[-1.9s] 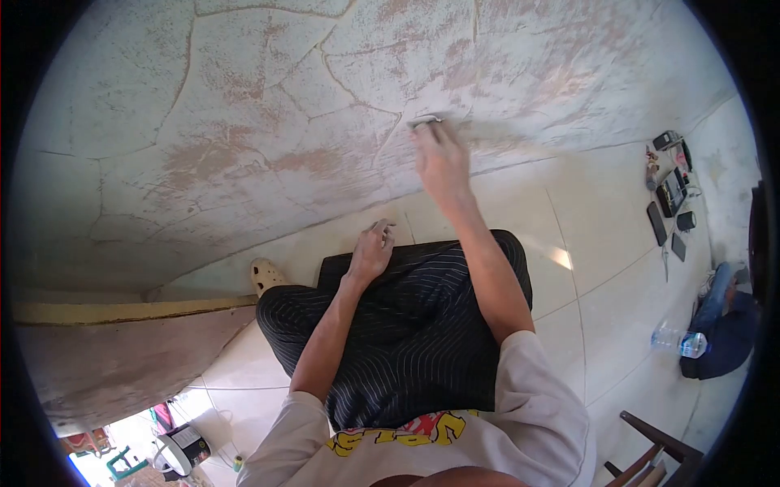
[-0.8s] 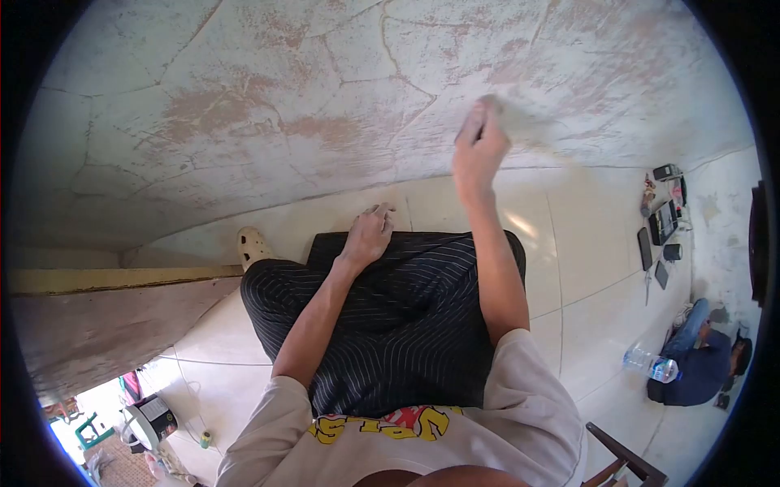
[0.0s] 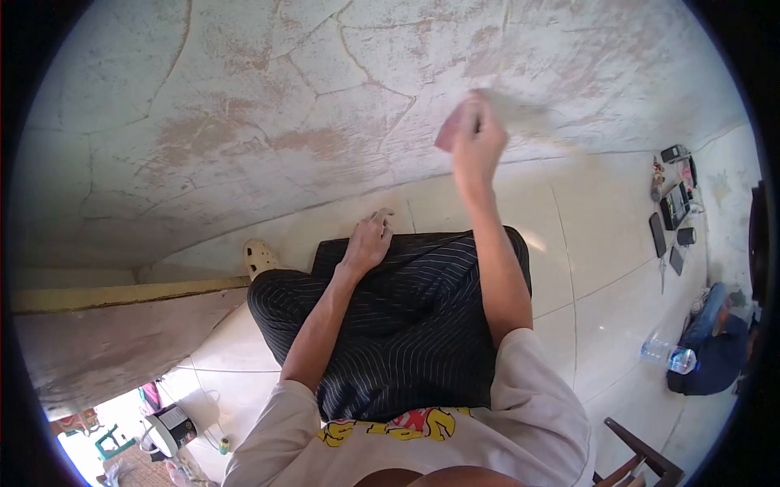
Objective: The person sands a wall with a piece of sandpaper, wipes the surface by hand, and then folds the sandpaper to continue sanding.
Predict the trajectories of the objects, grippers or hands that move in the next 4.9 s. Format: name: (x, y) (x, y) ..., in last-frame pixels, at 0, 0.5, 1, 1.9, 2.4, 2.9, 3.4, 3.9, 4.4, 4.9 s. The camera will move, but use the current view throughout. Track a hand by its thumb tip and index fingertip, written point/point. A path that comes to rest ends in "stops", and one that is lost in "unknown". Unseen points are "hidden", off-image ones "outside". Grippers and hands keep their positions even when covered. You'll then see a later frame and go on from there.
piece of sandpaper: (456, 123) (439, 124) (440, 133) (450, 131) (447, 123) (452, 107) (444, 127) (453, 121) (454, 105) (440, 131)
right hand: (469, 100)/(461, 103) (439, 111)/(433, 105) (442, 106)/(443, 116) (458, 106)/(450, 106) (457, 98)/(453, 95) (455, 83)/(453, 82) (445, 102)/(444, 104) (457, 92)/(457, 90) (460, 83)/(457, 91) (445, 106)/(443, 110)

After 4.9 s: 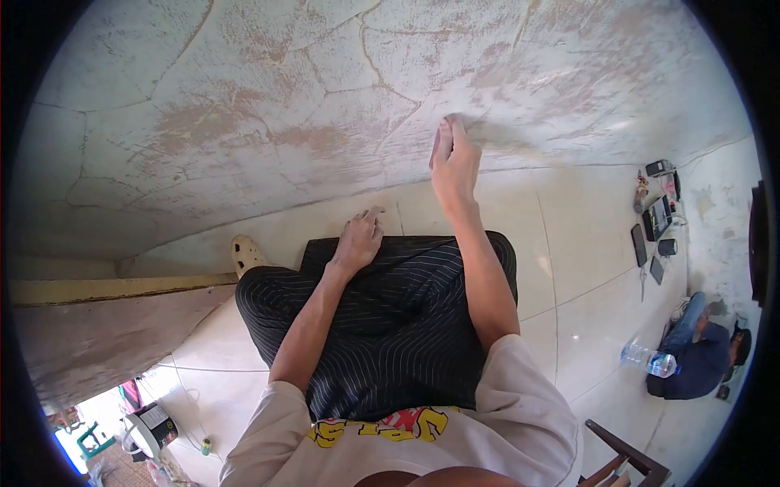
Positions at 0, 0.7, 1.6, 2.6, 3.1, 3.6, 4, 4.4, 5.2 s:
piece of sandpaper: (440, 138) (436, 138) (446, 118) (506, 135) (495, 136) (506, 137) (531, 138) (497, 145) (515, 141)
right hand: (447, 113)/(444, 117) (445, 107)/(442, 113) (459, 95)/(454, 95) (530, 124)/(526, 119) (518, 126)/(508, 123) (513, 128)/(512, 124) (538, 131)/(543, 127) (496, 141)/(516, 132) (512, 138)/(526, 133)

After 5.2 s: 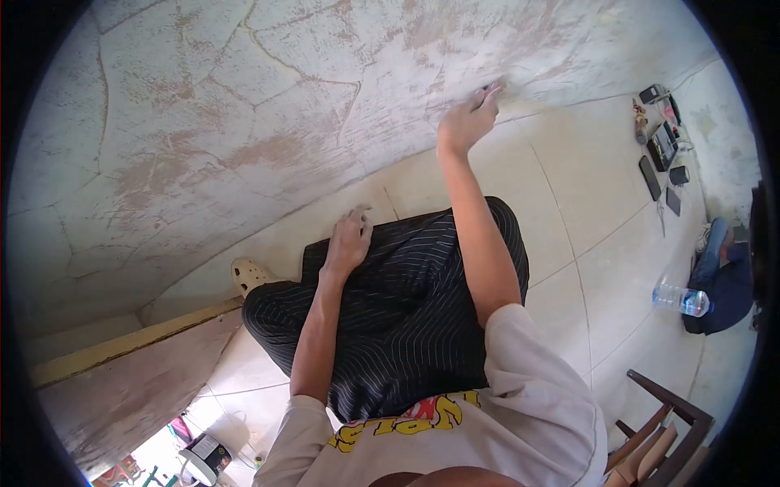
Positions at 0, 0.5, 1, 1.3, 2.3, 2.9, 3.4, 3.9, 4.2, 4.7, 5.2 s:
brown door with yellow edge: (132, 392) (132, 392) (132, 392) (132, 392) (132, 392) (132, 392) (132, 392) (132, 392) (132, 392) (132, 392) (83, 444)
left hand: (366, 217)/(366, 203) (370, 217)/(370, 203) (374, 212)/(375, 199) (368, 217)/(369, 203) (371, 218)/(373, 206) (375, 218)/(376, 205) (373, 219)/(374, 206) (374, 217)/(373, 203) (375, 218)/(377, 206) (186, 288)/(172, 270) (199, 338)/(192, 337)
right hand: (480, 92)/(495, 83) (481, 92)/(500, 80) (477, 97)/(491, 85) (495, 84)/(507, 76) (475, 94)/(495, 80) (483, 90)/(501, 78) (482, 87)/(492, 77) (476, 92)/(492, 79) (481, 89)/(490, 82) (474, 92)/(483, 81) (475, 91)/(486, 81)

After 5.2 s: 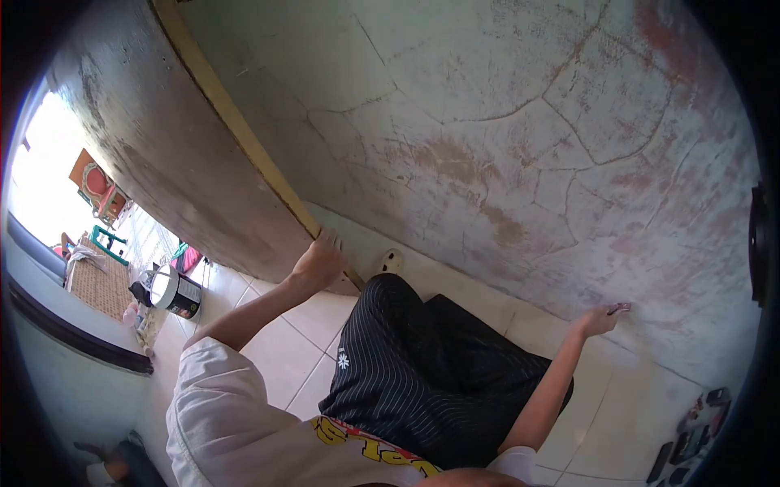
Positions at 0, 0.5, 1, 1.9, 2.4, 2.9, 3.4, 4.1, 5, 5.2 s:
piece of sandpaper: (617, 308) (621, 309) (598, 236) (488, 110) (400, 4) (478, 91) (494, 101) (475, 90) (528, 133) (507, 103)
brown door with yellow edge: (177, 158) (158, 159) (207, 212) stops
left hand: (337, 254)/(331, 247) (332, 282)/(326, 275) (407, 272)/(406, 259) (466, 261)/(465, 265) (464, 264)/(462, 270) (467, 261)/(468, 266) (461, 261)/(462, 267) (461, 263)/(462, 266) (466, 263)/(467, 269) (467, 260)/(467, 266)
right hand: (617, 301)/(627, 301) (624, 306)/(632, 303) (581, 247)/(586, 214) (489, 136)/(461, 98) (392, 35)/(364, 6) (484, 118)/(454, 83) (495, 132)/(465, 94) (473, 117)/(446, 81) (534, 157)/(509, 121) (507, 128)/(478, 92)

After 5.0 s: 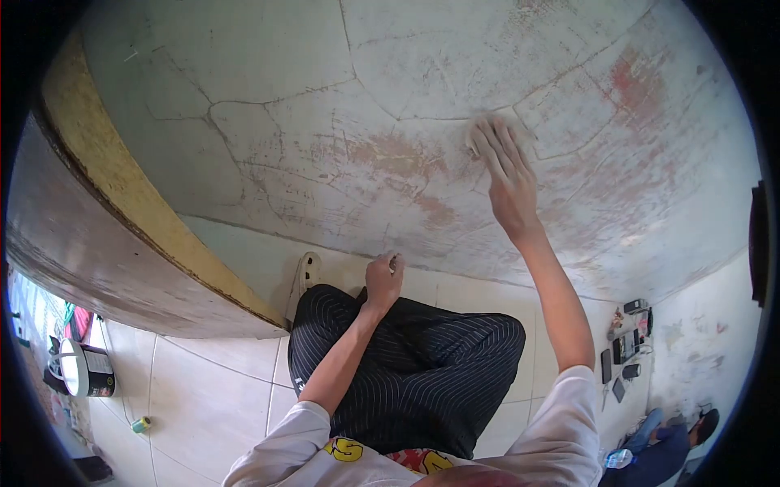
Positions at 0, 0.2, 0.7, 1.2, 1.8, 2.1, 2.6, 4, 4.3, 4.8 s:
piece of sandpaper: (496, 136) (486, 109) (495, 143) (435, 38) (438, 282) (434, 273) (429, 262) (430, 266) stops
left hand: (399, 252)/(399, 258) (399, 249)/(397, 254) (392, 252)/(394, 258) (392, 254)/(392, 258) (419, 278)/(414, 269) (434, 289)/(429, 268) (429, 289)/(426, 261) (420, 270)/(421, 259) stops
right hand: (496, 157)/(481, 124) (479, 130)/(460, 95) (493, 165)/(480, 133) (418, 56)/(403, 10) (446, 270)/(445, 262) (445, 270)/(441, 262) (441, 271)/(433, 264) (446, 271)/(444, 273) stops

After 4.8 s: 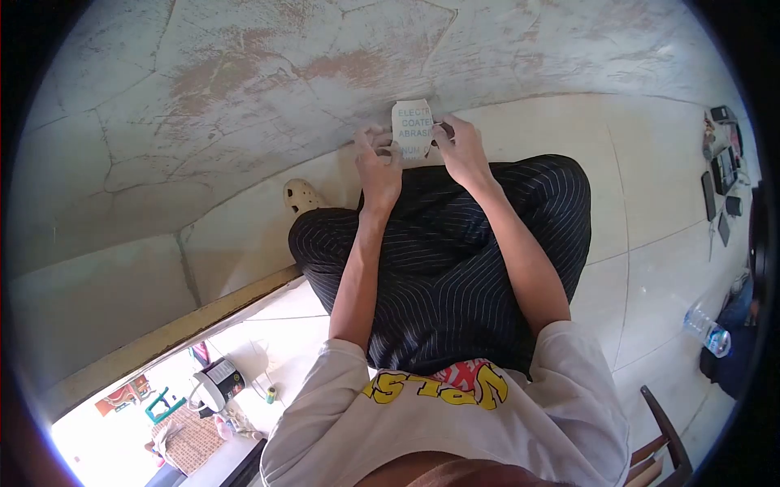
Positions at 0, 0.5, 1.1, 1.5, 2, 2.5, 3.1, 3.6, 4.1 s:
piece of sandpaper: (412, 129) (415, 132) (418, 132) (419, 131) (421, 136) stops
left hand: (394, 139)/(393, 132) (404, 148)/(401, 117) (411, 145)/(403, 118) (409, 143)/(395, 114) (410, 143)/(400, 115) (423, 143)/(407, 120) (416, 138)/(410, 127) stops
right hand: (438, 123)/(434, 122) (439, 129)/(435, 106) (434, 129)/(427, 107) (429, 142)/(427, 107) (432, 141)/(430, 115) (438, 127)/(450, 111) (434, 125)/(441, 142) (435, 127)/(437, 139) (433, 126)/(436, 137)

